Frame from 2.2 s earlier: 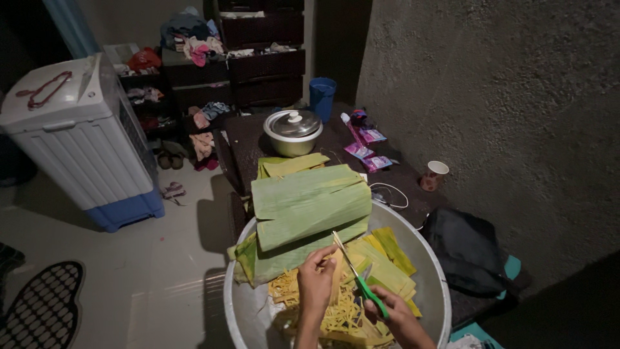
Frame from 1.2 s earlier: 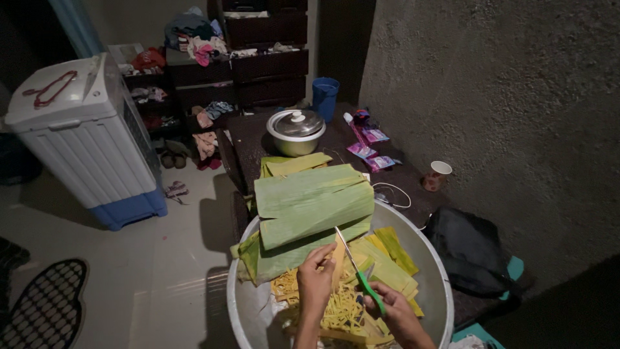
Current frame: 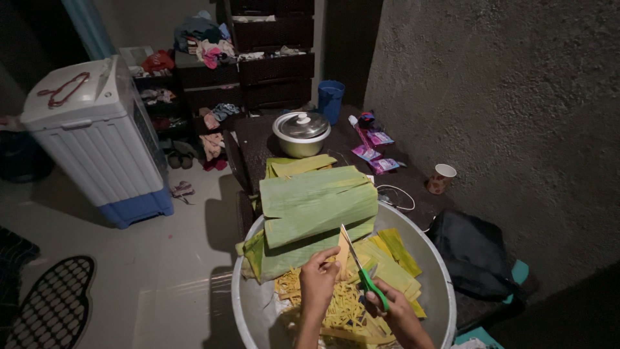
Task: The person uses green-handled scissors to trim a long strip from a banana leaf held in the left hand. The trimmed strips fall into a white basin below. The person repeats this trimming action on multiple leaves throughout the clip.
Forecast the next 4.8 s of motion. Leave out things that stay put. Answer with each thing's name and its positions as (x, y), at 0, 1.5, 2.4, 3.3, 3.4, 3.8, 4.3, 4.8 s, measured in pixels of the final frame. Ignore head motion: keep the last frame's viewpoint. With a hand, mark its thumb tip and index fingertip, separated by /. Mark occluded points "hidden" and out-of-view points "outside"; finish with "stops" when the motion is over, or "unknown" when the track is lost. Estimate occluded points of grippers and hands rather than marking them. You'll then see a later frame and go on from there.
green-handled scissors: (362, 270) (355, 278) (357, 276) (350, 281) stops
pale yellow banana leaf strip: (343, 256) (334, 256) (334, 254) (328, 254) stops
left hand: (339, 263)/(338, 248) (333, 261)/(331, 243) (332, 262)/(331, 250) (330, 259)/(320, 249) (329, 259)/(318, 248) (327, 257)/(313, 243) stops
right hand: (368, 292)/(360, 292) (364, 303)/(359, 297) (365, 300)/(358, 293) (357, 307)/(354, 300) (356, 307)/(353, 301) (357, 308)/(353, 302) (360, 303)/(354, 300) (363, 306)/(356, 303)

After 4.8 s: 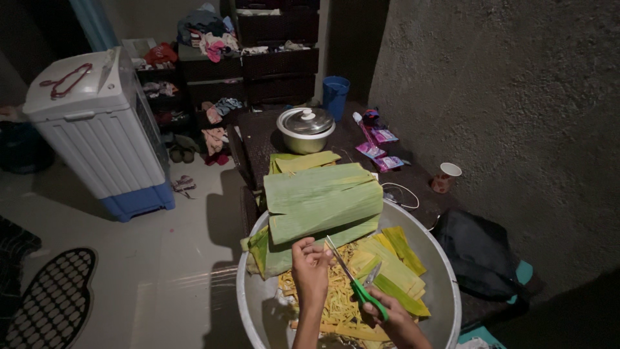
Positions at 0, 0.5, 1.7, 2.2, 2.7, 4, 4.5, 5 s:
green-handled scissors: (354, 281) (352, 279) (354, 281) (356, 286) (360, 289) (391, 282) (373, 258) (365, 257)
long orange-yellow banana leaf strip: (349, 331) (349, 331) (349, 331) (349, 331) (349, 331) (350, 282) (328, 283) (323, 282)
left hand: (329, 251)/(314, 239) (329, 251)/(317, 242) (326, 249)/(312, 240) (330, 250)/(319, 243) (333, 255)/(323, 247) (353, 275)/(356, 269) (336, 271)/(344, 249) (332, 268)/(340, 246)
right hand: (366, 303)/(359, 300) (362, 305)/(358, 298) (362, 308)/(360, 299) (364, 312)/(363, 305) (367, 313)/(364, 308) (395, 302)/(391, 303) (378, 280)/(367, 275) (372, 278)/(363, 277)

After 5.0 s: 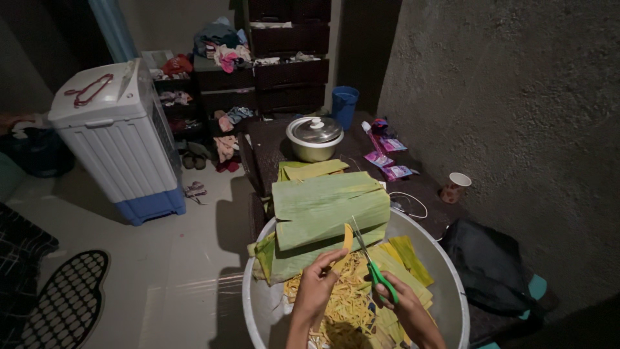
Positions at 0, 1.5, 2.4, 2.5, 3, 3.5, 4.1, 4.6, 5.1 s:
green-handled scissors: (371, 263) (366, 265) (361, 269) stops
right hand: (378, 284)/(369, 282) (370, 288)/(365, 285) (366, 293)/(360, 288) (364, 294)/(361, 287) (364, 291)/(360, 286) (368, 291)/(360, 288) (364, 293)/(360, 287) stops

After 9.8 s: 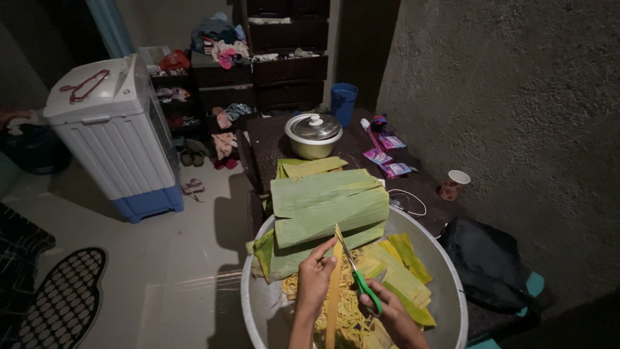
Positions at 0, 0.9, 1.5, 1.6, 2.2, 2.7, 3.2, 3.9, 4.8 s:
long orange-yellow banana leaf strip: (333, 291) (335, 286) (334, 286) (332, 285) (331, 283) (338, 276) stops
left hand: (336, 259)/(334, 238) (337, 261)/(336, 245) (336, 261)/(335, 244) (335, 258)/(335, 241) (329, 253)/(327, 240) (337, 257)/(335, 244) (334, 256)/(336, 244) (332, 255)/(334, 244) (337, 259)/(337, 258)

